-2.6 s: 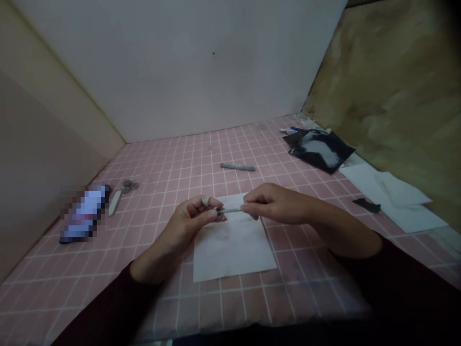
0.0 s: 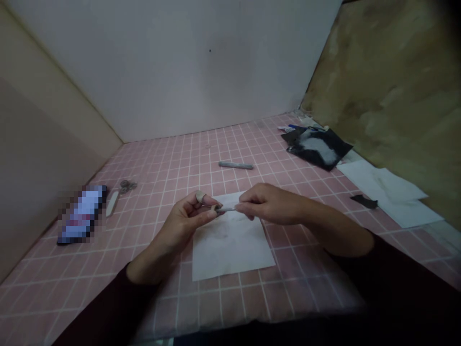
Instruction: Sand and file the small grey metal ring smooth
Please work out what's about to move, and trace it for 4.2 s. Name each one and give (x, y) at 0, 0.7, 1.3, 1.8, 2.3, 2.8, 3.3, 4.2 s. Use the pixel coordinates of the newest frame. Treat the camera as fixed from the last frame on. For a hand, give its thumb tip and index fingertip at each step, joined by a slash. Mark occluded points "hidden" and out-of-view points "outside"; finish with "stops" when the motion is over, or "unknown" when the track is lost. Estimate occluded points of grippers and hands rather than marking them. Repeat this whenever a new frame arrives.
small grey metal ring: (217, 209) (220, 217) (219, 220) (217, 220) (221, 219) (216, 208) (218, 211) (218, 219)
thin metal hand file: (230, 208) (225, 217) (226, 217) (235, 213) (225, 219) (233, 208) (224, 212) (223, 216)
left hand: (217, 213)/(213, 205) (219, 215)/(217, 210) (219, 211)/(221, 218) (219, 213)/(221, 216) (219, 217)/(217, 212) (216, 213)/(213, 205) (216, 211)/(214, 203) (218, 209)/(218, 213)

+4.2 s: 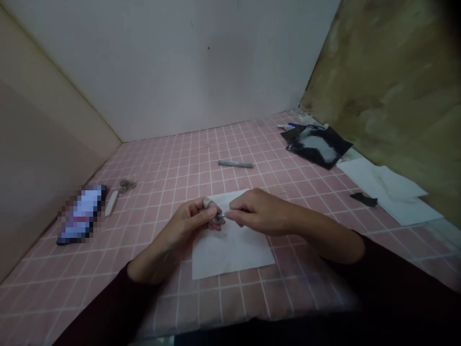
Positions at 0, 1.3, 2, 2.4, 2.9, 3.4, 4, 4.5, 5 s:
small grey metal ring: (218, 218) (219, 214) (216, 208) (214, 205) (217, 208) (217, 208) (217, 218) (220, 221) (217, 218)
thin metal hand file: (223, 215) (224, 214) (228, 209) (233, 205) (224, 209) (234, 206) (234, 210) (224, 218) (233, 212)
left hand: (218, 208)/(218, 212) (217, 212)/(215, 207) (217, 211)/(215, 203) (216, 210)/(214, 201) (217, 210)/(214, 202) (217, 210)/(216, 204) (218, 207)/(218, 212) stops

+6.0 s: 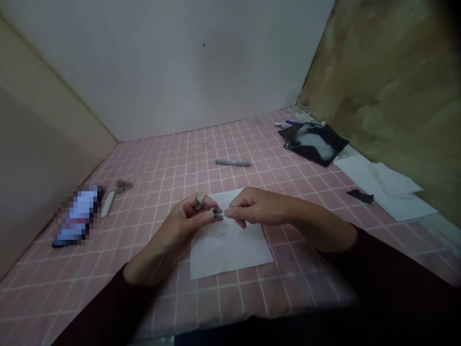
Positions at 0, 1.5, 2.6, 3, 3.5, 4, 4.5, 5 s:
thin metal hand file: (223, 213) (230, 204) (229, 212) (235, 206) (222, 211) (231, 204) (229, 207) (225, 212)

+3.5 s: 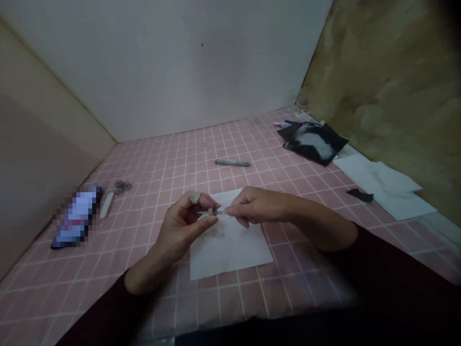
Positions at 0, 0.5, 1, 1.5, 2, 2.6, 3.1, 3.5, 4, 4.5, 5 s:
thin metal hand file: (221, 211) (230, 205) (229, 208) (224, 213) (236, 208) (229, 209) (220, 210) (224, 207) (226, 209) (236, 206) (223, 212)
left hand: (216, 218)/(209, 206) (216, 215)/(211, 203) (217, 215)/(213, 206) (216, 212)/(218, 211) (217, 216)/(215, 209) (217, 216)/(212, 205) (214, 214)/(209, 201) (216, 212)/(211, 202) (216, 211)/(219, 208) (220, 218)/(215, 207) (218, 218)/(210, 207)

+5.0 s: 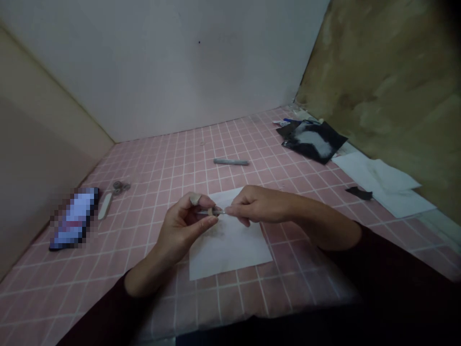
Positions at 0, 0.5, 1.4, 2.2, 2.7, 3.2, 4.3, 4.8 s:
thin metal hand file: (222, 211) (228, 204) (229, 206) (227, 207) (233, 205) (228, 211) (230, 204) (227, 208)
left hand: (217, 218)/(209, 207) (216, 215)/(209, 204) (215, 213)/(211, 204) (217, 212)/(219, 207) (217, 214)/(217, 205) (218, 216)/(216, 207) (214, 212)/(212, 204) (212, 212)/(218, 210)
right hand: (232, 208)/(254, 222) (233, 205)/(254, 216) (236, 205)/(256, 214) (234, 205)/(257, 210) (237, 207)/(255, 218) stops

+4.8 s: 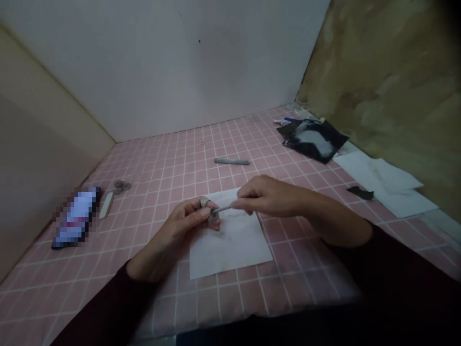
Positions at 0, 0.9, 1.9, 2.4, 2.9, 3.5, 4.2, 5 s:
small grey metal ring: (214, 214) (217, 211) (212, 205) (214, 214) (214, 216) (215, 214) (214, 207) (211, 206)
left hand: (212, 211)/(218, 210) (215, 214)/(212, 205) (212, 210)/(210, 202) (211, 209)/(216, 207) (213, 210)/(217, 210) (214, 213)/(216, 208) (214, 211)/(209, 202) (212, 209)/(210, 201)

